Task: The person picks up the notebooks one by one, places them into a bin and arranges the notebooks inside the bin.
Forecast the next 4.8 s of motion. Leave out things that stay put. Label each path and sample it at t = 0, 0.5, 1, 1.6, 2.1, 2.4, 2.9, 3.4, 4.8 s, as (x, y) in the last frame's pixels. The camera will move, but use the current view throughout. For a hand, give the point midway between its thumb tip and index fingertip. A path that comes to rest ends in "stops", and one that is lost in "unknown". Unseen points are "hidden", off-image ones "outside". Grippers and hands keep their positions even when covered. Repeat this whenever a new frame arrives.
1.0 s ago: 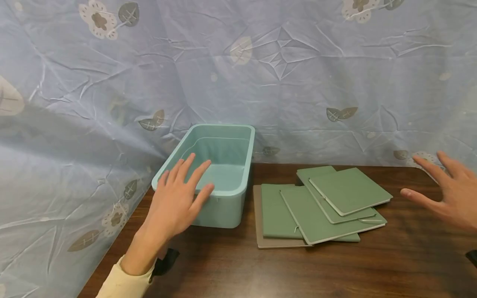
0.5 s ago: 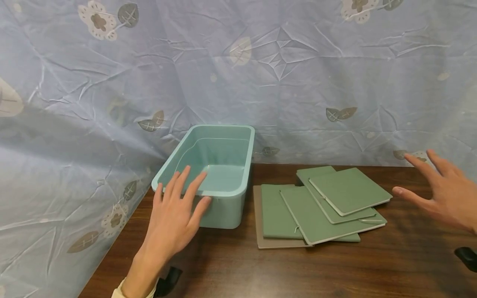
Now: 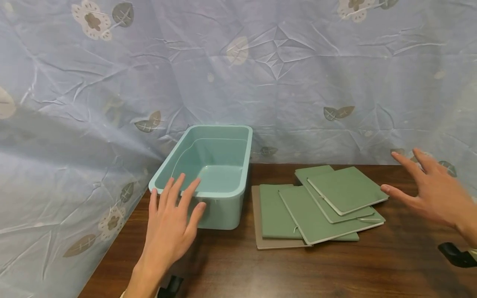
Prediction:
right hand: (375, 169) (364, 167) (351, 164) (329, 175) (313, 190) (310, 193) (309, 193) unknown

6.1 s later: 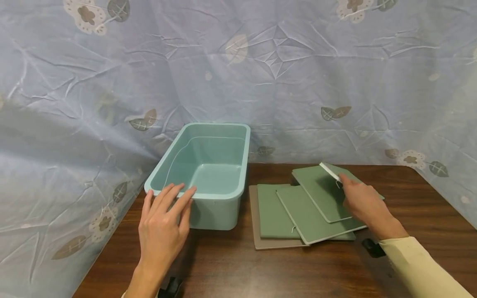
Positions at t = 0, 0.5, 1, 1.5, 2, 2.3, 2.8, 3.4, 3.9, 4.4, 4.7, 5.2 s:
small green notebook: (349, 181) (352, 167) (351, 155) (348, 146) (345, 139) (341, 138) (332, 135) (313, 132) (300, 130) (275, 129) (257, 129) (236, 141)
right hand: (333, 185) (348, 167) (350, 157) (349, 146) (347, 140) (344, 139) (335, 137) (316, 135) (302, 134) (279, 132) (260, 137) (243, 147)

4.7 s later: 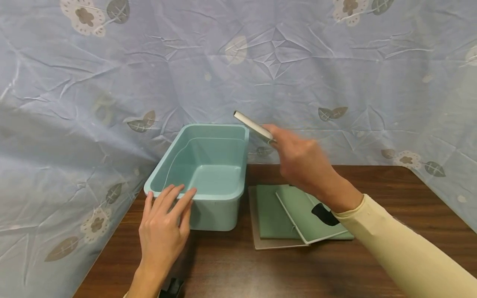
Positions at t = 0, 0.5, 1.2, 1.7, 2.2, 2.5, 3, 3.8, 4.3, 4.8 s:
small green notebook: (258, 129) (237, 141) (245, 162) (247, 166) (246, 165) (246, 165) (246, 165) (245, 163) (232, 168) (232, 168)
right hand: (261, 137) (244, 147) (246, 172) (253, 176) (255, 175) (257, 173) (258, 172) (258, 165) (254, 156) (257, 159)

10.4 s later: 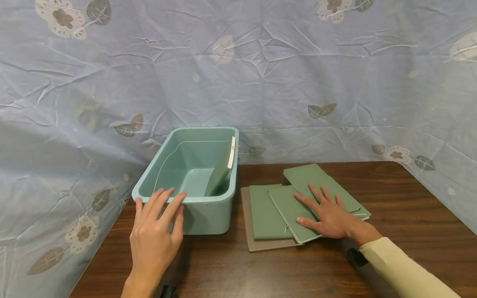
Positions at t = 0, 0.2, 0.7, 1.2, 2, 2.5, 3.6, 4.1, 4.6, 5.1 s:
right hand: (287, 203) (287, 204) (288, 202) (293, 196) (296, 195) (296, 195) (294, 197) (295, 200) (295, 200) (301, 200)

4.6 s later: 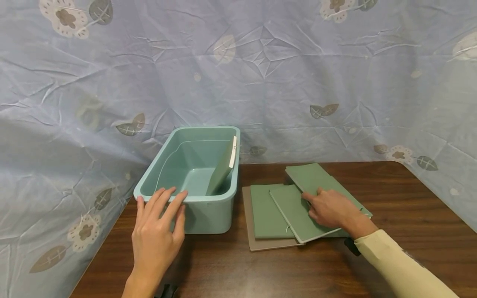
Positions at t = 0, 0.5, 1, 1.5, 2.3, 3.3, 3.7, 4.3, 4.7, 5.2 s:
medium green notebook: (323, 187) (323, 187) (324, 180) (327, 172) (324, 170) (313, 154) (308, 146) (301, 137) (291, 130) (283, 125)
right hand: (296, 200) (302, 200) (308, 188) (321, 175) (322, 171) (315, 157) (312, 152) (306, 142) (298, 136) (292, 130)

